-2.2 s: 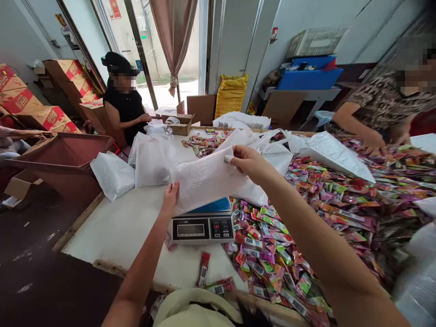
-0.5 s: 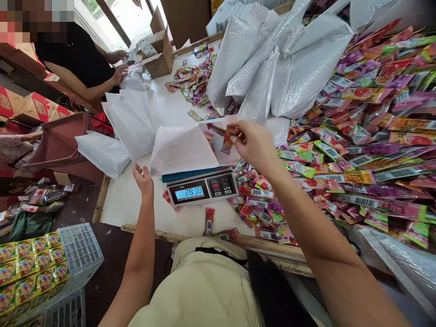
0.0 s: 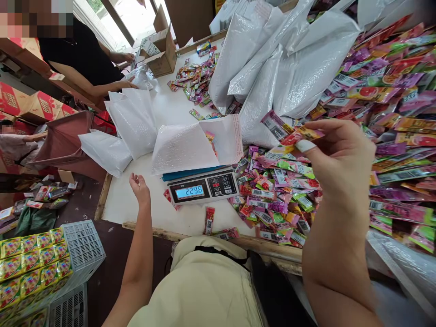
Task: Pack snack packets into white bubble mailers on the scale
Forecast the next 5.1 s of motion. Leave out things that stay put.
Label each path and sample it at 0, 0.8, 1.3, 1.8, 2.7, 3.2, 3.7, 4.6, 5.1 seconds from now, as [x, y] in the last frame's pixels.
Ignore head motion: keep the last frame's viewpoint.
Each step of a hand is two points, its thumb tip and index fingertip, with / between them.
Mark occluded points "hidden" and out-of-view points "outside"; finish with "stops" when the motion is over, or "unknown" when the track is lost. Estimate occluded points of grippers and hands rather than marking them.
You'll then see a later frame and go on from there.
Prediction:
white bubble mailer: [191, 146] [191, 146] [191, 146] [191, 146] [182, 143] [106, 141] [123, 142] stops
white bubble mailer: [313, 64] [313, 64] [313, 64] [313, 64] [313, 64] [313, 64] [304, 46] [205, 83] [151, 161]
left hand: [139, 174]/[133, 172] [142, 167]/[130, 160] [155, 163]/[138, 139] [139, 168]/[131, 155] [144, 161]/[146, 160] [139, 163]/[123, 160] [148, 167]/[132, 166] [183, 149]/[200, 136] [134, 179]/[155, 166]
right hand: [295, 143]/[304, 127] [320, 164]/[316, 149] [314, 172]/[307, 159] [315, 173]/[306, 160] [156, 138]/[148, 123] [94, 150]/[93, 157] [278, 37]/[295, 1] [273, 25]/outside [130, 143]/[135, 121]

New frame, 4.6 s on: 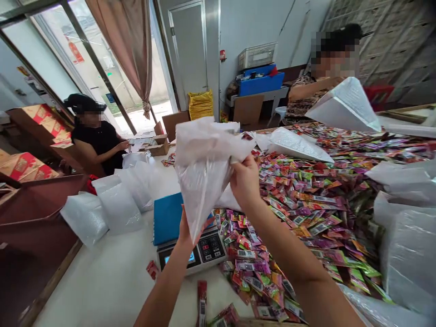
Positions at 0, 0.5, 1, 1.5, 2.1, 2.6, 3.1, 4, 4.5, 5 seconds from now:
white bubble mailer: [204, 173] [166, 215] [168, 209] [179, 209] [177, 211] [179, 209] [181, 213] stops
white bubble mailer: hidden [255, 198] [255, 198] [255, 198] [261, 188] [256, 194] stops
green snack packet: hidden hidden hidden hidden hidden hidden hidden hidden [205, 202] [210, 212]
left hand: [185, 208]/[195, 200] [133, 238]/[153, 225] [144, 200]/[141, 213] [148, 200]/[145, 201] [140, 221]/[137, 219] [148, 223]/[145, 219] [151, 223]/[150, 218] [142, 238]/[141, 235] [143, 243]/[143, 239] [143, 244]/[144, 241]
right hand: [229, 161]/[230, 149] [171, 198]/[173, 187] [173, 187]/[179, 188] [229, 219]/[220, 206] [238, 194]/[236, 181] [209, 213]/[202, 220] [231, 208]/[225, 213] [189, 209]/[181, 208] [206, 209]/[198, 207] [206, 216]/[198, 214]

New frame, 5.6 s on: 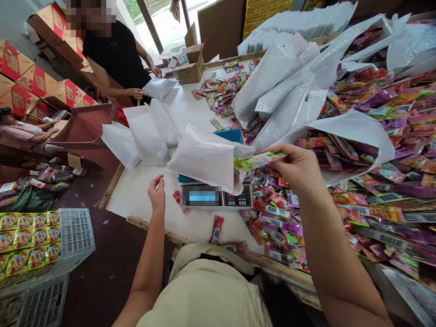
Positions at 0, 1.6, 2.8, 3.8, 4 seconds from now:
green snack packet: [259, 161] [291, 222] [238, 173] hidden hidden
right hand: [264, 161]/[260, 154] [296, 221]/[288, 212] [239, 174]/[239, 173] [308, 199]/[305, 195] [284, 194]/[280, 190]

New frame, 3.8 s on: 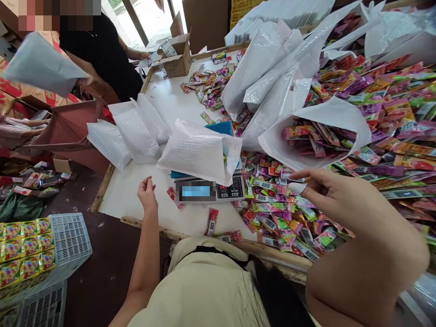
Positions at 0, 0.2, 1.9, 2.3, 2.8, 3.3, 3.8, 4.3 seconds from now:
white bubble mailer: [315, 134] [315, 134] [302, 132] [388, 135] [196, 149] [202, 161] [204, 144] [208, 143]
left hand: [151, 179]/[150, 178] [151, 176]/[151, 175] [165, 126]/[153, 121] [193, 132]/[209, 137] [157, 152]/[155, 149] [161, 157]/[155, 155] [167, 146]/[160, 145] [151, 164]/[146, 163]
right hand: [293, 186]/[291, 183] [271, 183]/[268, 179] [340, 116]/[334, 106] unknown

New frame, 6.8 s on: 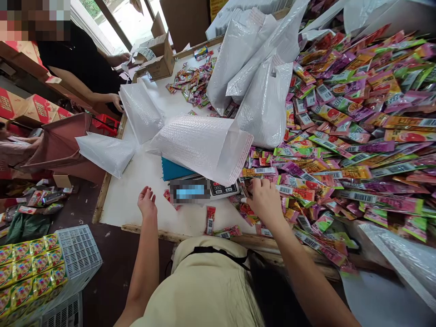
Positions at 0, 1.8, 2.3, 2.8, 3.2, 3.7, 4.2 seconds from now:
white bubble mailer: [200, 146] [182, 139] [134, 140] [143, 101] stops
white bubble mailer: hidden hidden [304, 57] [312, 49] outside [172, 142] [183, 144]
left hand: [149, 189]/[146, 188] [142, 158]/[141, 162] unknown

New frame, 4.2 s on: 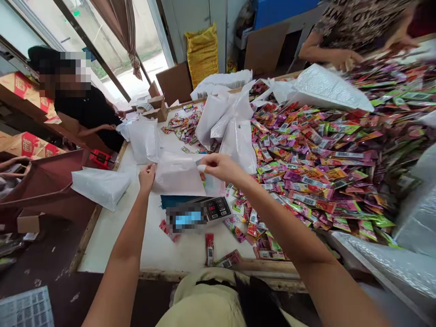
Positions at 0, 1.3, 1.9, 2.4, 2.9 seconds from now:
green and pink snack packet: hidden hidden [214, 173] [218, 169] [228, 168]
left hand: [153, 165]/[154, 165] [141, 210]/[139, 209] [146, 210]/[144, 209] [148, 210]/[147, 210] [147, 213]/[146, 213]

